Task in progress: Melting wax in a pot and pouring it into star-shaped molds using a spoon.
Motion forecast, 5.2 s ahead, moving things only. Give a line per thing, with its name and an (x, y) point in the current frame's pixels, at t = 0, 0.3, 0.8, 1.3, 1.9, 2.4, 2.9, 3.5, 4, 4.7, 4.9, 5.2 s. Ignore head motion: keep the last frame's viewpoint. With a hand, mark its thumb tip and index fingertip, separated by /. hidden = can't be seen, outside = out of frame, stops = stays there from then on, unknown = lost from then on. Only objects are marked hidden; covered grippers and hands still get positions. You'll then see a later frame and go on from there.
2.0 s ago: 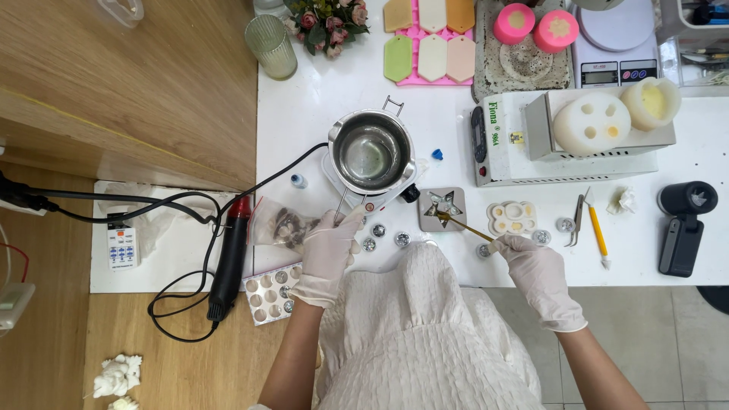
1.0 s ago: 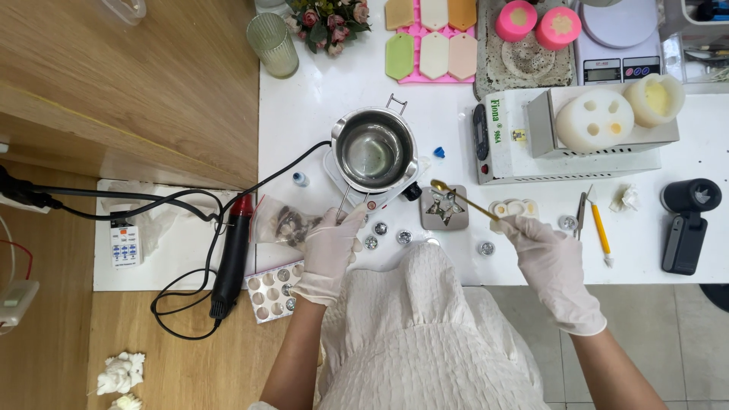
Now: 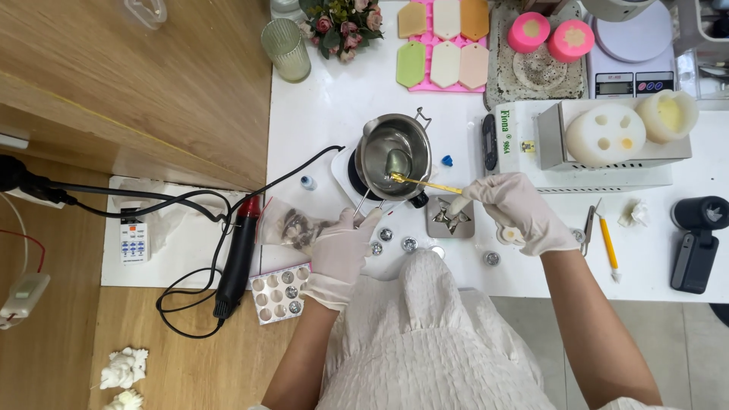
long gold spoon: (431, 184) (471, 212) (482, 235) (477, 234) (482, 220) (435, 155) (424, 180) (478, 205) (483, 233) (481, 237) (482, 237) (471, 193)
left hand: (369, 234)/(371, 216) (369, 214)/(363, 231) (369, 213)/(362, 229) (369, 215)/(362, 230) (369, 215)/(360, 230) (377, 217)/(365, 224) (370, 232)/(376, 215) (369, 217)/(362, 229) stops
right hand: (465, 193)/(460, 210) (508, 224)/(500, 233) (518, 250)/(520, 251) (513, 254)/(514, 251) (516, 245)/(515, 241) (457, 165)/(459, 162) (453, 182)/(452, 191) (523, 218)/(513, 223) (517, 245)/(516, 249) (511, 253)/(511, 252) (510, 255)/(511, 252) (510, 218)/(512, 210)

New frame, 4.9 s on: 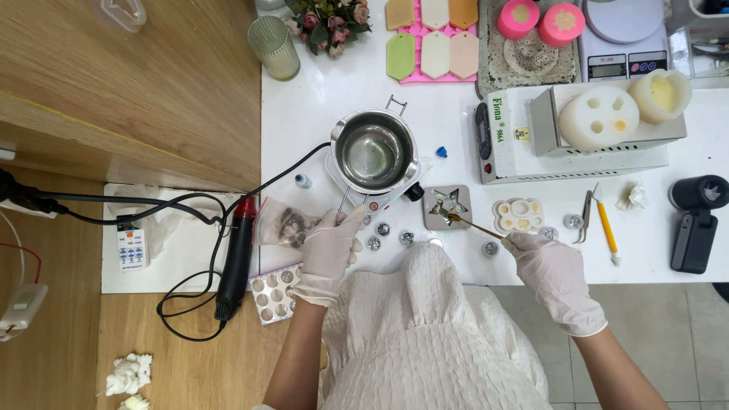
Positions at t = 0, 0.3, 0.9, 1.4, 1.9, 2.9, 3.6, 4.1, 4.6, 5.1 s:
long gold spoon: (480, 228) (465, 184) (416, 160) (425, 171) (480, 206) (490, 218) (430, 155) (417, 172) (484, 189) (490, 214)
steel melting pot: (374, 151) (375, 154) (384, 155) (379, 150) (368, 151) (370, 152) (389, 153) (387, 152) (371, 152) (370, 152)
left hand: (362, 214)/(357, 227) (364, 213)/(357, 228) (371, 217)/(357, 223) (367, 212)/(359, 224) (359, 210)/(355, 227) (360, 212)/(355, 229) (355, 239)/(374, 210) (359, 240)/(372, 210) (361, 217)/(358, 229) (361, 214)/(357, 230)
right hand: (508, 245)/(509, 242) (505, 208)/(507, 199) (458, 156)/(451, 159) (464, 178)/(461, 188) (520, 217)/(518, 226) (519, 237)/(521, 233) (455, 163)/(463, 163) (454, 175)/(459, 187) (523, 201)/(523, 213) (524, 227)/(522, 230)

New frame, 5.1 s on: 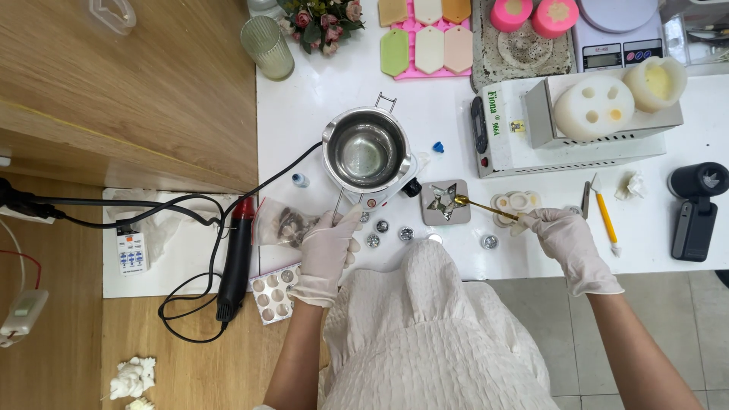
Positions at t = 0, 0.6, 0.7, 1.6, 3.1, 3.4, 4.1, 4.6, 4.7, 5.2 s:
long gold spoon: (489, 208) (486, 209) (486, 199) (411, 169) (485, 209) (484, 213) (418, 149) (406, 169) (405, 170) (457, 179)
steel melting pot: (366, 149) (366, 150) (366, 149) (382, 148) (366, 149) (367, 148) (374, 150) (380, 147) (380, 146) (373, 146)
left hand: (358, 212)/(355, 228) (357, 215)/(353, 227) (358, 214)/(354, 228) (356, 236)/(369, 206) (357, 213)/(352, 228) (358, 212)/(352, 227) (366, 212)/(355, 224) (358, 227)/(358, 206) (354, 233)/(367, 205) (362, 210)/(354, 220)
right hand: (523, 221)/(521, 224) (519, 227)/(522, 222) (525, 220)/(526, 215) (444, 171)/(444, 185) (523, 225)/(523, 220) (512, 229)/(515, 226) (453, 158)/(453, 156) (439, 168)/(438, 181) (438, 173)/(438, 186) (498, 185)/(493, 196)

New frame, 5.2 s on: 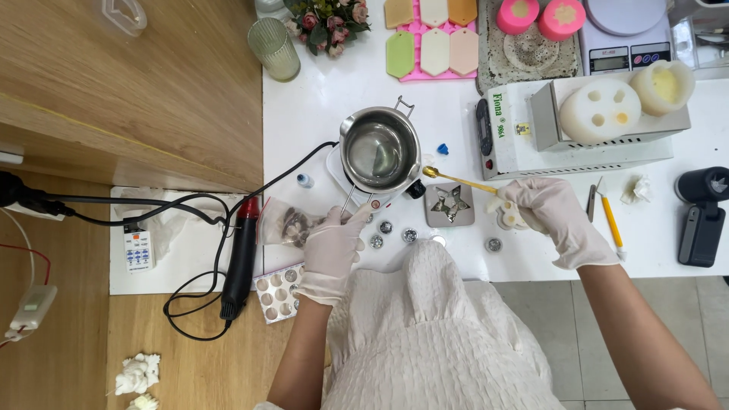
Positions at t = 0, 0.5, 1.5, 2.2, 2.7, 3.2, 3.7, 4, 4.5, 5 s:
long gold spoon: (464, 182) (492, 211) (486, 215) (420, 154) (414, 167) (471, 186) (490, 212) (488, 213) (493, 205) (413, 155)
left hand: (369, 213)/(360, 223) (365, 209)/(357, 228) (364, 213)/(357, 226) (358, 233)/(373, 207) (360, 230)/(371, 207) (360, 211)/(354, 226) (361, 212)/(354, 229) (359, 214)/(354, 229) (360, 212)/(353, 230) (368, 220)/(360, 228)
right hand: (505, 189)/(500, 200) (527, 222)/(525, 226) (514, 235)/(518, 231) (450, 158)/(455, 157) (448, 167)/(448, 182) (511, 198)/(510, 209) (526, 224)/(524, 229) (523, 229)/(526, 226) (521, 223)/(520, 219) (441, 166)/(447, 166)

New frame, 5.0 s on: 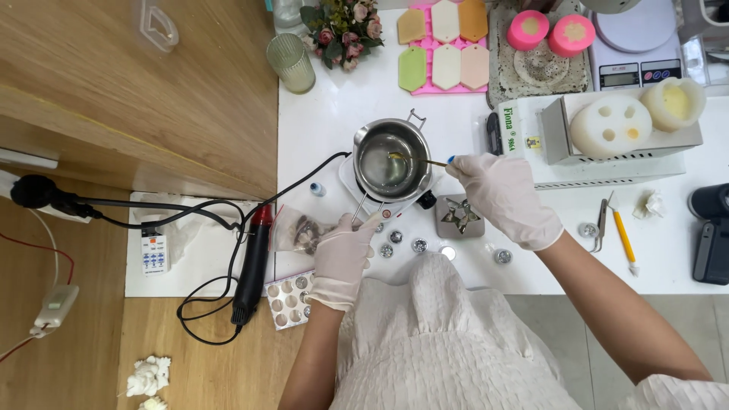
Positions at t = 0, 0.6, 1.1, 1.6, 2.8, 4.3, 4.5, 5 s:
long gold spoon: (424, 161) (427, 177) (482, 191) (499, 219) (438, 169) (498, 210) (497, 212) (492, 212)
left hand: (378, 223)/(370, 231) (368, 239)/(383, 213) (370, 215)/(363, 232) (370, 215)/(363, 233) (375, 228)/(373, 225) (372, 214)/(364, 232) stops
right hand: (452, 171)/(458, 172) (461, 176)/(460, 189) (526, 201)/(524, 214) (536, 231)/(534, 233) (467, 177)/(468, 173) (534, 222)/(532, 229) (530, 225)/(532, 228) (519, 230)/(522, 228)

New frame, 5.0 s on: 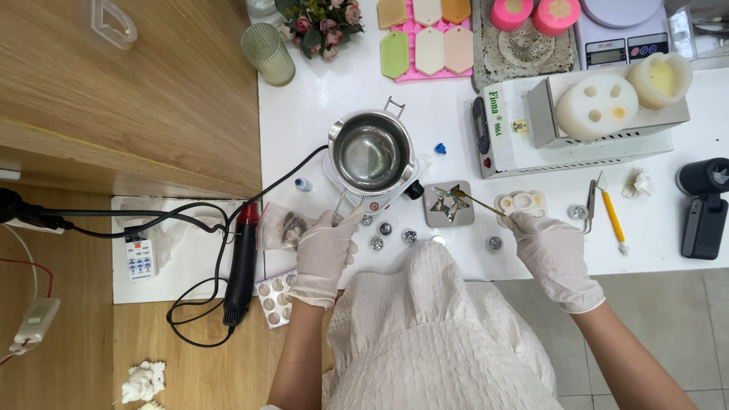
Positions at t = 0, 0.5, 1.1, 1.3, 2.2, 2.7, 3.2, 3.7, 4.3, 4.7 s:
long gold spoon: (483, 205) (429, 167) (414, 177) (428, 170) (485, 203) (483, 204) (458, 172) (419, 160) (420, 173) (471, 183)
steel melting pot: (371, 153) (376, 154) (388, 155) (382, 152) (367, 153) (367, 153) (371, 154) (381, 156) (375, 153) (365, 152)
left hand: (360, 213)/(353, 232) (366, 219)/(353, 231) (373, 214)/(348, 225) (354, 231)/(365, 210) (359, 213)/(353, 233) (359, 213)/(352, 234) (360, 215)/(351, 233) (358, 228)/(362, 211) (353, 234)/(361, 217) (356, 213)/(349, 232)
right hand: (511, 222)/(514, 220) (463, 180)/(464, 173) (448, 175)/(448, 186) (463, 176)/(461, 190) (521, 214)/(522, 214) (516, 217)/(517, 213) (498, 194)/(498, 189) (447, 163)/(450, 163) (456, 176)/(453, 191) (518, 192)/(513, 200)

